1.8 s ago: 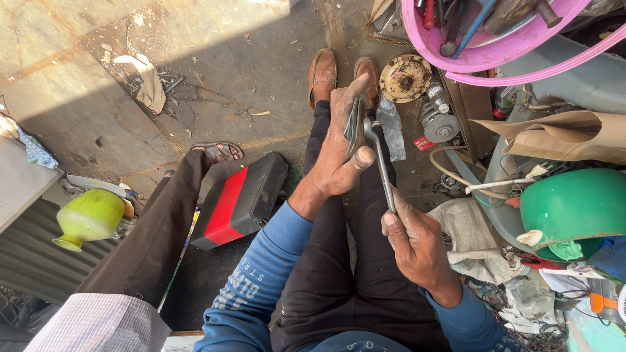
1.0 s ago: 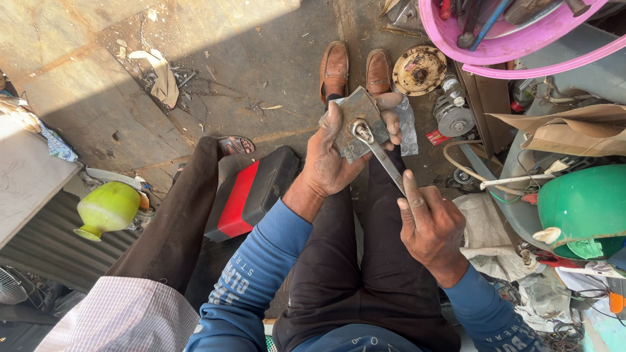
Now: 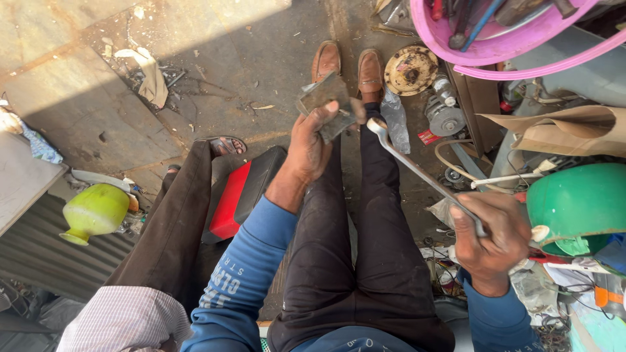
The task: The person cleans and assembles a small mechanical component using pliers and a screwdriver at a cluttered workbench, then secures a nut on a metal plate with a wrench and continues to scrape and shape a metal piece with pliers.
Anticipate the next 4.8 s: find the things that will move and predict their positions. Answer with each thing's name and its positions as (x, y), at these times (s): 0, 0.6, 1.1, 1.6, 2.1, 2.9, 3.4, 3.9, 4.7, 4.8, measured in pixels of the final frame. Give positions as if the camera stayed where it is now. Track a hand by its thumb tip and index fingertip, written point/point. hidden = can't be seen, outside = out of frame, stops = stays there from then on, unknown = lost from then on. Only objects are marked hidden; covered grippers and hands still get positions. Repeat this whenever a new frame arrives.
metal blade plate with bolt: (328, 106) (346, 115) (338, 133) (208, 341) outside outside outside outside outside outside
steel ring wrench: (425, 176) (425, 179) (410, 196) outside outside outside outside outside outside outside
left hand: (327, 102)/(353, 97) (355, 147)/(365, 112) (353, 175)/(358, 132) outside/(214, 309) outside outside outside outside outside outside
right hand: (453, 206)/(463, 201) (423, 168)/(418, 145) (412, 225)/(420, 194) outside outside outside outside outside outside outside

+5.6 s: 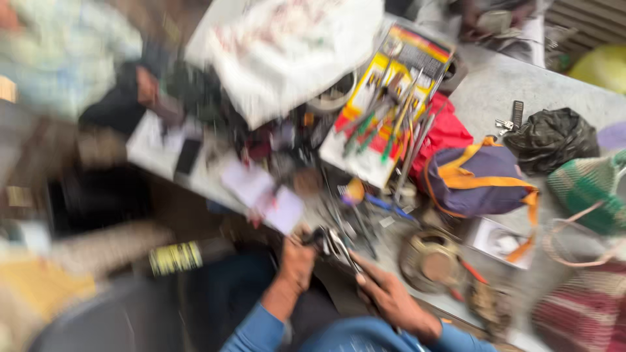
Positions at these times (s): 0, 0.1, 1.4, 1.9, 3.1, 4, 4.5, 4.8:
metal blade plate with bolt: (324, 241) (323, 230) (231, 53) (179, 29) (183, 7) (221, 37) (222, 32) (228, 42)
steel ring wrench: (358, 274) (355, 260) (246, 72) (182, 74) (276, 52) outside stops
left hand: (326, 242)/(317, 238) (331, 230)/(323, 226) (234, 59)/(245, 55) (169, 54)/(174, 19) outside/(199, 12) (219, 32)/(230, 37) (208, 43)/(225, 29) (219, 44)/(226, 36)
right hand: (359, 282)/(349, 256) (358, 271)/(351, 245) (266, 117)/(262, 100) (194, 93)/(212, 84) (274, 72)/(282, 59) (202, 57)/(221, 10) (226, 45)/(237, 15) (205, 65)/(245, 27)

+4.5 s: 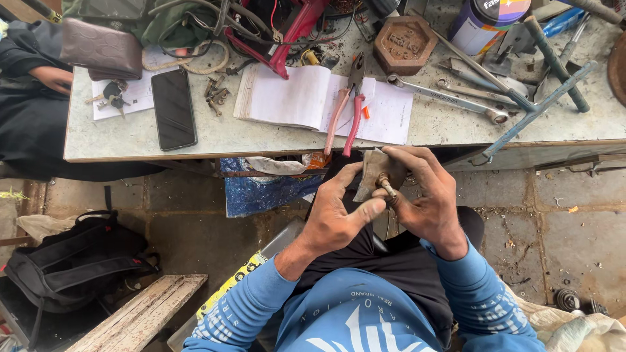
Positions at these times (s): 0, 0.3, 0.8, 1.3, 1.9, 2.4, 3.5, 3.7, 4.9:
metal blade plate with bolt: (378, 176) (392, 182) (397, 183) (454, 161) (462, 175) (469, 171) (453, 179) (450, 178) (431, 176)
pliers with red and pink handles: (349, 103) (349, 103) (349, 103) (378, 73) (352, 83) (403, 173) (399, 186) (395, 185) (390, 179)
left hand: (382, 202)/(377, 169) (379, 191)/(385, 176) (397, 187)/(393, 176) (393, 108)/(365, 81) (353, 108)/(336, 101) (399, 216)/(395, 177) (388, 213)/(392, 198) (381, 211)/(390, 192) (384, 209)/(391, 182)
right hand: (379, 184)/(389, 146) (381, 228)/(401, 152) (391, 199)/(413, 169) (478, 169)/(474, 148) (462, 168)/(462, 164) (471, 168)/(456, 156) (453, 172)/(440, 165) (451, 175)/(437, 167) (439, 186)/(447, 178)

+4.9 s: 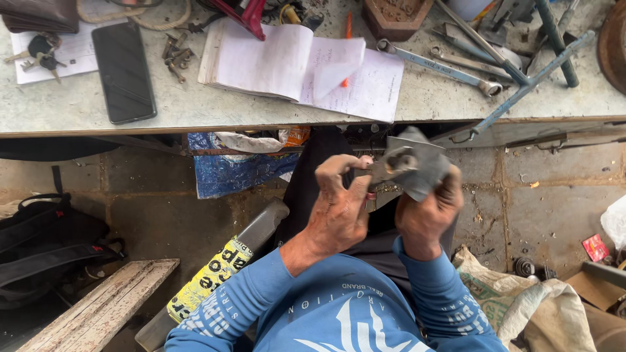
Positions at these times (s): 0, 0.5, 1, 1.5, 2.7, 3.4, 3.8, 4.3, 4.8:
metal blade plate with bolt: (415, 163) (499, 134) (500, 139) (512, 135) (517, 133) (527, 132) (516, 110) (518, 105) (526, 114)
pliers with red and pink handles: (368, 171) (455, 124) (452, 126) (451, 126) (458, 121) (464, 120) stops
left hand: (362, 196)/(371, 169) (433, 150)/(460, 117) (431, 147)/(460, 117) (425, 150)/(458, 118) (447, 145)/(460, 121) (439, 146)/(462, 119) (445, 147)/(464, 118) (446, 145)/(465, 115) (446, 142)/(468, 111)
right hand: (422, 174)/(431, 166) (506, 141)/(538, 120) (500, 145)/(506, 130) (505, 136)/(506, 123) (529, 146)/(534, 140) (531, 140)/(533, 141) (516, 143)/(503, 143) (521, 129)/(534, 107) (528, 136)/(543, 122)

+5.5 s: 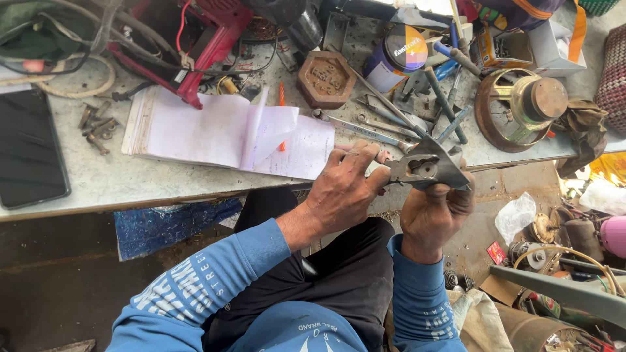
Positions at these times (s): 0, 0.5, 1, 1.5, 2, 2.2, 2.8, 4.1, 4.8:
metal blade plate with bolt: (434, 165) (431, 171) (429, 161) (429, 148) (387, 80) (377, 73) (361, 80) (321, 121) (320, 125)
steel ring wrench: (364, 131) (364, 131) (364, 131) (364, 131) (364, 131) (364, 131) (364, 131) (364, 131) (372, 90)
pliers with red and pink handles: (383, 169) (383, 174) (383, 167) (380, 162) (363, 124) (362, 128) (354, 143) (322, 178) (321, 175)
left hand: (377, 186)/(387, 164) (379, 187)/(386, 164) (371, 182)/(389, 138) (371, 168)/(393, 130) (383, 143)/(375, 113) (389, 139)/(381, 112) (379, 152)/(375, 113) (338, 209)/(347, 168) (326, 211)/(348, 177)
right hand: (444, 188)/(447, 178) (443, 196)/(446, 183) (437, 182)/(459, 171) (430, 171)/(437, 171) (365, 211)/(421, 121) (330, 205)/(385, 122) (343, 211)/(360, 151) (321, 262)/(357, 181) (377, 95)/(383, 81)

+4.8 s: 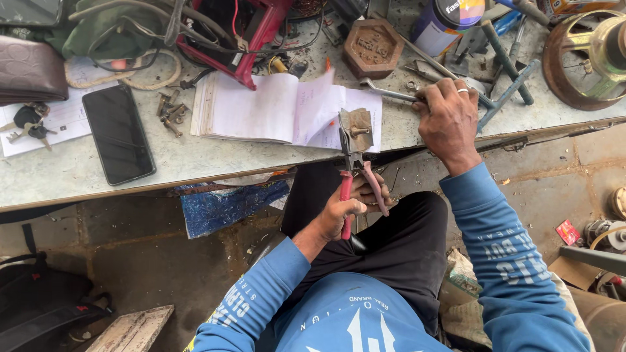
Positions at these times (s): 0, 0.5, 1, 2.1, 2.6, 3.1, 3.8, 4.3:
metal blade plate with bolt: (357, 129) (359, 127) (357, 123) (375, 144) (371, 141) (361, 141) (337, 136) (343, 135)
steel ring wrench: (409, 97) (403, 161) (383, 182) (377, 188) (373, 193) (363, 187) (348, 181) (361, 175)
pliers with red and pink handles: (355, 176) (356, 176) (355, 174) (365, 182) (363, 179) (356, 181) (329, 184) (321, 181)
left hand: (357, 210)/(381, 179) (362, 206)/(380, 178) (369, 201)/(373, 180) (378, 213)/(375, 199) (372, 209)/(370, 194) (367, 214)/(366, 204) (337, 220)/(350, 194) (313, 219)/(342, 199)
right hand: (416, 102)/(422, 89) (414, 182)/(408, 152) (388, 198)/(383, 163) (376, 214)/(387, 181) (379, 223)/(383, 197) (368, 224)/(373, 193) (350, 216)/(355, 186) (367, 202)/(365, 175)

